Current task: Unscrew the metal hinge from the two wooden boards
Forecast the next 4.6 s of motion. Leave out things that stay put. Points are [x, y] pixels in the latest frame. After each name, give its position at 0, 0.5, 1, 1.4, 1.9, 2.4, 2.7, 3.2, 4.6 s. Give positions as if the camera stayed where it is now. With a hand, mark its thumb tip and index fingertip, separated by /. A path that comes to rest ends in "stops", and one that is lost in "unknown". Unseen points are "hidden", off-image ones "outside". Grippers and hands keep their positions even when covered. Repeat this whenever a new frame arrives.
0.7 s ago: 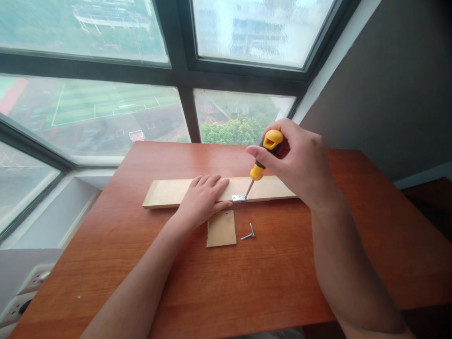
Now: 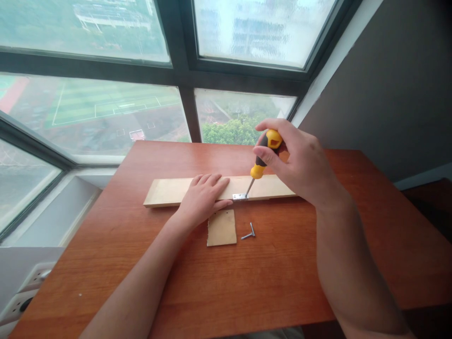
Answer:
yellow and black screwdriver: [263, 160] [262, 159] [265, 159] [264, 160] [261, 160] [262, 161] [261, 159] [263, 161] [249, 162]
right hand: [258, 150]/[255, 133] [261, 153]/[257, 128] [270, 155]/[260, 128] [267, 154]/[256, 129] [265, 155]/[254, 130] [263, 151]/[257, 131] [266, 152]/[259, 124] [267, 157]/[258, 133] [256, 154]/[251, 134]

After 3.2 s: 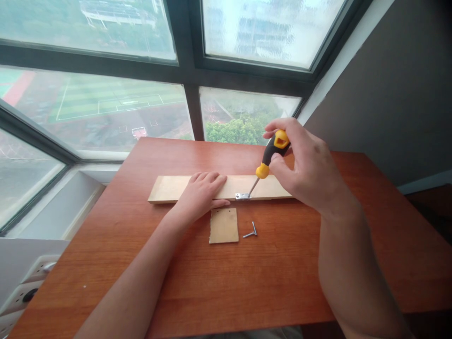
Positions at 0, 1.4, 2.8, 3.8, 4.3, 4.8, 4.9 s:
yellow and black screwdriver: [268, 160] [255, 160] stops
right hand: [272, 156]/[264, 131] [262, 152]/[258, 132] [258, 155]/[252, 121] [253, 155]/[248, 127] [253, 150]/[251, 129] [258, 152]/[253, 129] [261, 155]/[250, 129]

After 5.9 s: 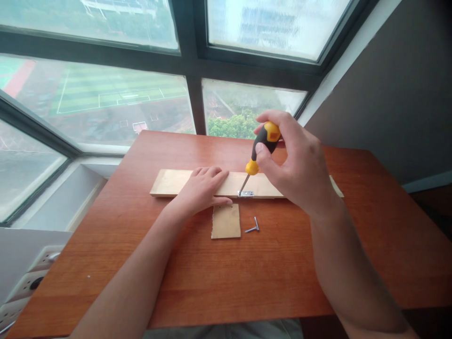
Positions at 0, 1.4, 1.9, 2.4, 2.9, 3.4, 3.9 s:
yellow and black screwdriver: [258, 156] [253, 153] [256, 154] [268, 150] [271, 152] [270, 152] [276, 159]
right hand: [262, 149]/[252, 124] [260, 147]/[253, 112] [255, 146]/[255, 119] [275, 141]/[266, 105] [276, 144]/[265, 115] [275, 143]/[266, 115] [271, 140]/[274, 132]

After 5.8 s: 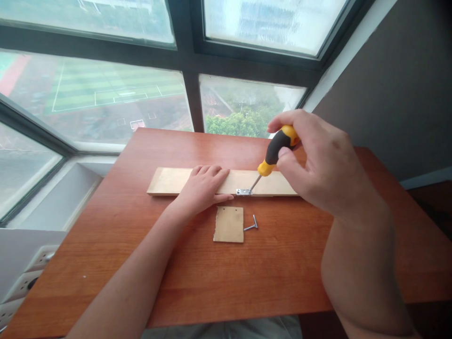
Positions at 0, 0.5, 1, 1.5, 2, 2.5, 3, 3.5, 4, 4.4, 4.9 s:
right hand: [283, 148]/[264, 134] [279, 141]/[275, 132] [272, 143]/[269, 135] [277, 137]/[273, 132] [285, 146]/[269, 130] [281, 151]/[267, 134] [275, 144]/[275, 133] [277, 141]/[275, 137] [282, 152]/[272, 134] [282, 151]/[269, 135] [280, 157]/[269, 136]

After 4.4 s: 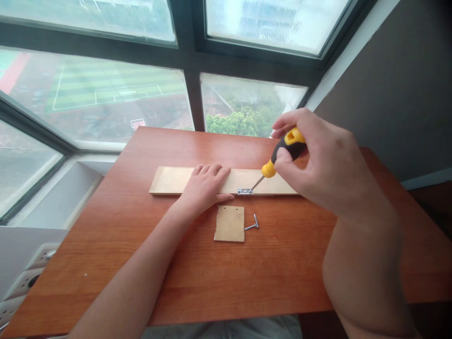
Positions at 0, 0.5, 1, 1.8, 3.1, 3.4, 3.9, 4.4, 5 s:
right hand: [284, 150]/[271, 134] [283, 157]/[271, 135] [280, 150]/[277, 133] [281, 158]/[271, 129] [289, 154]/[280, 130] [284, 145]/[282, 134] [287, 152]/[275, 132] [285, 156]/[275, 127] [279, 141]/[282, 134]

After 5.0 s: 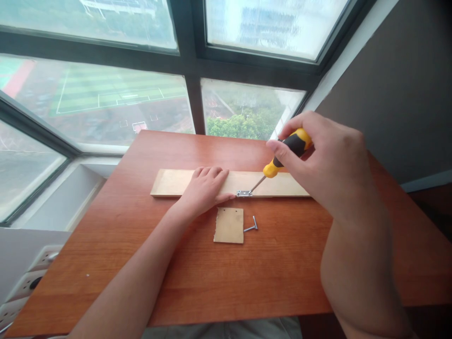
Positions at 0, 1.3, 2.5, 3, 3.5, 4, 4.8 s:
yellow and black screwdriver: [279, 161] [262, 163] [255, 163] [254, 163] [254, 164] [254, 165] [266, 154]
right hand: [276, 145]/[279, 138] [266, 154]/[262, 140] [266, 166]/[254, 134] [255, 161]/[247, 140] [255, 159]/[246, 137] [257, 158]/[250, 141] [279, 149]/[266, 125]

